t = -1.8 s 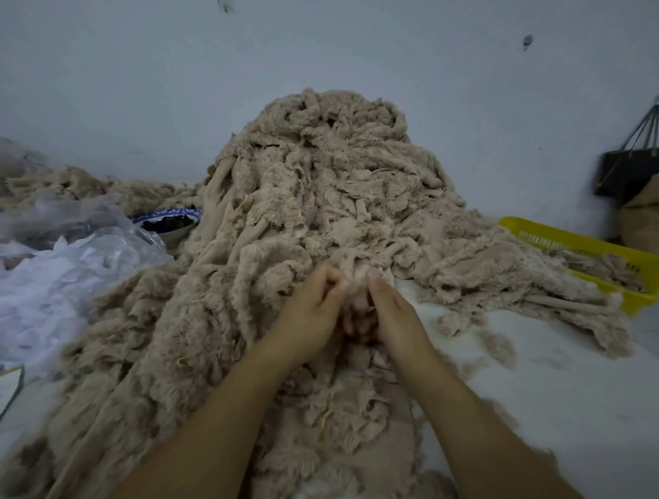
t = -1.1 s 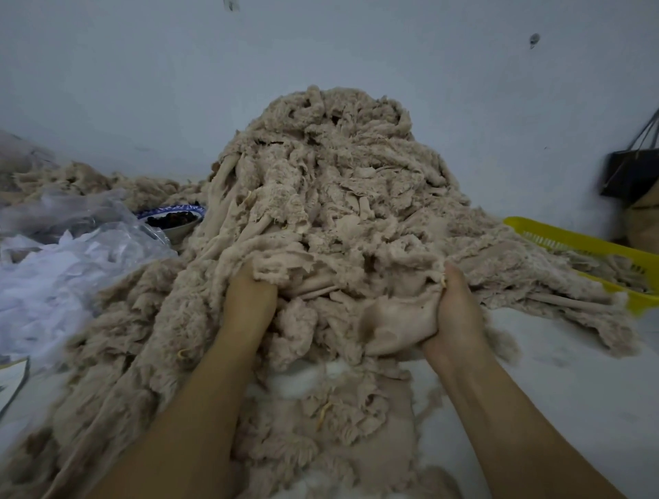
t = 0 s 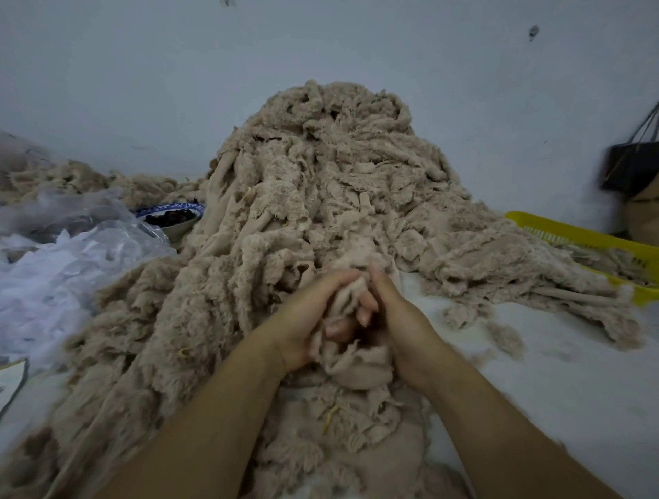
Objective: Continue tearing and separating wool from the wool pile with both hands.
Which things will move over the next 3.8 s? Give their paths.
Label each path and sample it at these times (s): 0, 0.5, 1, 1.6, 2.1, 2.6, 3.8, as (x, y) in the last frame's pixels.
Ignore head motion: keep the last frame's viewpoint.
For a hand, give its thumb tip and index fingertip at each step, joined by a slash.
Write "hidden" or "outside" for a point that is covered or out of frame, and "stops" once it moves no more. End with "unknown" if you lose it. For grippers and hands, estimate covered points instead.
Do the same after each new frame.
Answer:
beige fleece piece: (355, 340) (344, 304) (319, 284) (355, 297) (356, 285) (344, 304) (553, 248)
left hand: (358, 269)/(375, 307) (327, 251)/(343, 272) (296, 228)/(327, 226) (302, 239)/(316, 237) (332, 259)/(344, 273) (343, 264)/(373, 300) (365, 269)/(379, 284)
right hand: (367, 261)/(343, 309) (397, 289)/(386, 289) (348, 272)/(325, 297) (379, 261)/(355, 265) (415, 247)/(403, 271) (343, 274)/(333, 277) (361, 284)/(342, 295)

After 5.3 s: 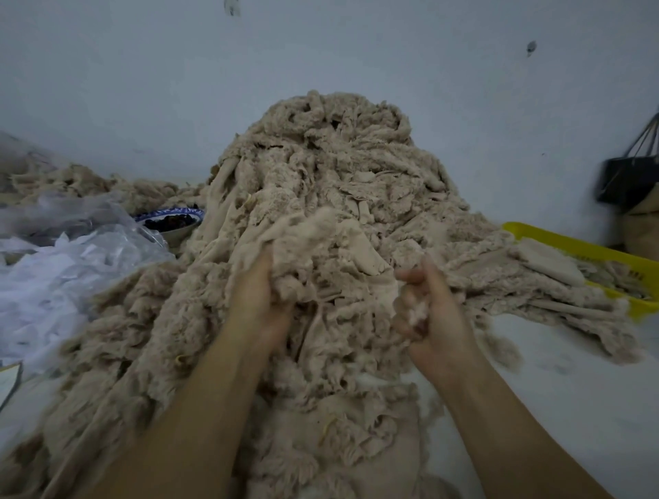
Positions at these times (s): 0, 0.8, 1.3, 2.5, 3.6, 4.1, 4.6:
beige fleece piece: (301, 252) (459, 214) (466, 270) stops
beige fleece piece: hidden hidden hidden (324, 283) (344, 272) (300, 288) (380, 307)
left hand: (279, 243)/(294, 238) (335, 290)/(332, 270) (292, 263)/(292, 276) (265, 261)/(262, 263) (335, 263)/(347, 262) (229, 253)/(219, 239) (364, 274)/(381, 304)
right hand: (427, 255)/(395, 276) (440, 253)/(414, 256) (378, 284)/(367, 286) (369, 293)/(363, 304) (332, 303)/(339, 282) (370, 307)/(378, 325) (381, 273)/(363, 278)

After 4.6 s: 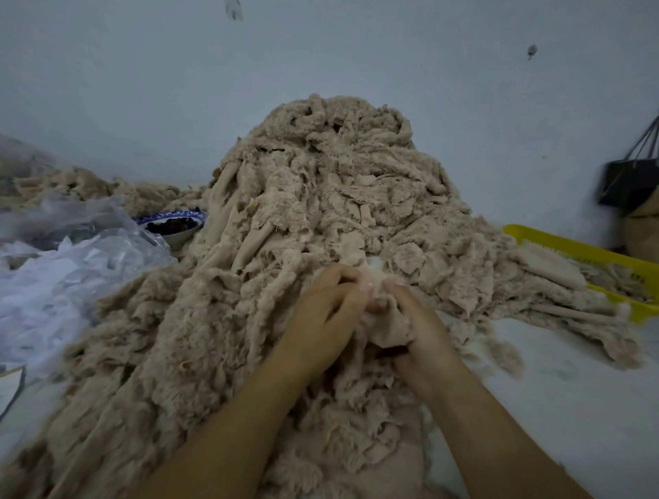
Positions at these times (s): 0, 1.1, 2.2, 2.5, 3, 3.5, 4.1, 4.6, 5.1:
beige fleece piece: (383, 314) (369, 310) (389, 302) (374, 298) (364, 303) (335, 297) (315, 285) (334, 298) (301, 277)
left hand: (367, 281)/(384, 311) (355, 272)/(363, 281) (311, 265)/(307, 283) (351, 261)/(340, 304) (340, 273)/(358, 280) (305, 267)/(334, 273) (278, 265)/(305, 265) (341, 267)/(347, 286) (256, 251)/(281, 253)
right hand: (384, 279)/(365, 283) (376, 279)/(360, 282) (404, 274)/(394, 270) (393, 272)/(383, 266) (392, 272)/(371, 282) (351, 287)/(354, 330) (334, 315)/(367, 348) (350, 306)/(348, 299) (395, 307)/(411, 324)

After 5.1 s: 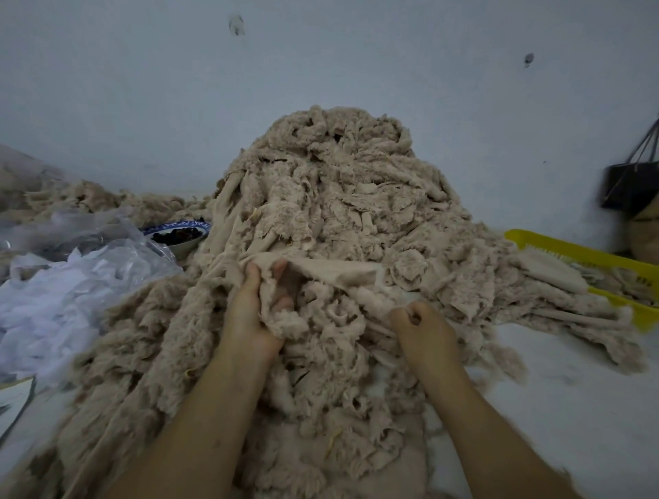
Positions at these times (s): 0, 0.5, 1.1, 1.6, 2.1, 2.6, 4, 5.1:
beige fleece piece: (304, 283) (349, 314) (374, 309) (328, 280) (321, 292) (296, 277) (476, 262) (476, 262)
beige fleece piece: hidden hidden hidden hidden hidden hidden (358, 304) (331, 292)
left hand: (260, 258)/(284, 261) (364, 306)/(372, 305) (370, 300)/(377, 320) (308, 261)/(313, 278) (309, 260)/(312, 284) (280, 254)/(287, 261) (343, 296)/(347, 308) (278, 262)/(298, 263)
right hand: (396, 312)/(412, 328) (387, 269)/(338, 286) (402, 280)/(363, 287) (400, 279)/(391, 321) (349, 300)/(347, 310) (355, 305)/(360, 331) (372, 303)/(375, 288) (361, 318)/(375, 337)

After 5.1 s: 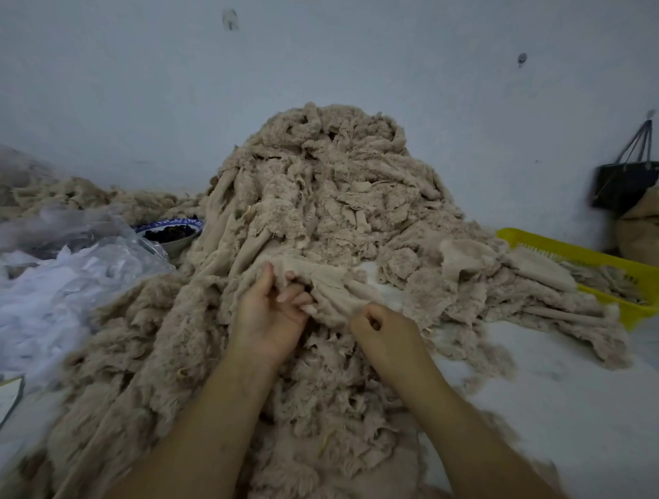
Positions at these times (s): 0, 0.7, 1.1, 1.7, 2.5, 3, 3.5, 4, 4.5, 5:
beige fleece piece: (324, 290) (342, 287) (369, 305) (361, 326) (373, 323) (329, 319) (337, 310) (325, 330) (342, 348) (507, 240)
beige fleece piece: hidden hidden hidden hidden hidden hidden hidden (399, 316) (399, 316) (388, 325)
left hand: (272, 260)/(292, 262) (341, 297)/(352, 281) (354, 307)/(369, 294) (353, 291)/(366, 277) (337, 258)/(365, 292) (341, 282)/(343, 282) (333, 281)/(335, 291) (334, 269)/(341, 280) (345, 277)/(354, 278) (362, 307)/(373, 299)
right hand: (354, 316)/(368, 335) (376, 272)/(332, 291) (403, 277)/(384, 275) (369, 278)/(352, 285) (390, 271)/(355, 270) (369, 274)/(333, 302) (403, 275)/(380, 272) (316, 321)/(321, 293) (327, 302)/(319, 291) (419, 261)/(408, 269)

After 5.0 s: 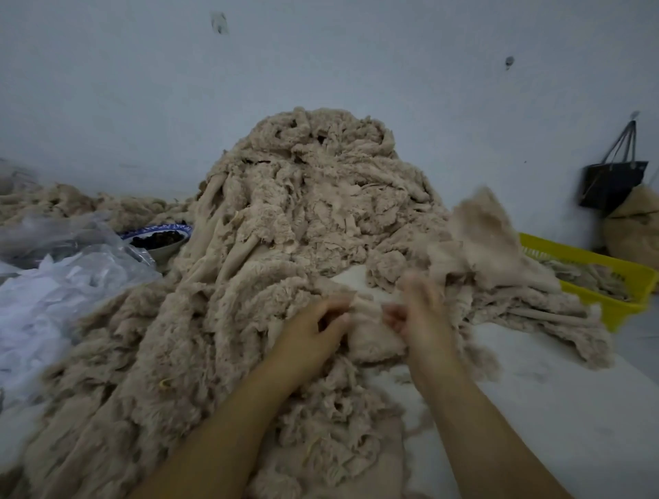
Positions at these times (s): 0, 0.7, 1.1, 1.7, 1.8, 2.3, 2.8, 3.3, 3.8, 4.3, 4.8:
beige fleece piece: (489, 245) (501, 269) stops
beige fleece piece: (373, 331) (335, 299) (318, 301) (316, 315) (318, 341) (317, 331) (319, 321) (312, 308) (309, 313) (315, 312) (289, 296)
left hand: (349, 313)/(359, 305) (331, 283)/(344, 298) (280, 267)/(299, 268) (281, 269)/(305, 269) (311, 277)/(330, 279) (286, 262)/(309, 266) (293, 257)/(313, 275) (298, 266)/(319, 268) (280, 251)/(303, 274) (304, 263)/(320, 273) (278, 256)/(295, 267)
right hand: (404, 266)/(395, 274) (326, 309)/(325, 312) (376, 310)/(376, 293) (353, 287)/(329, 325) (356, 279)/(317, 309) (413, 276)/(377, 287) (349, 284)/(344, 311) (337, 319)/(350, 327) (377, 298)/(370, 297) (372, 312)/(360, 324) (309, 329)/(308, 332)

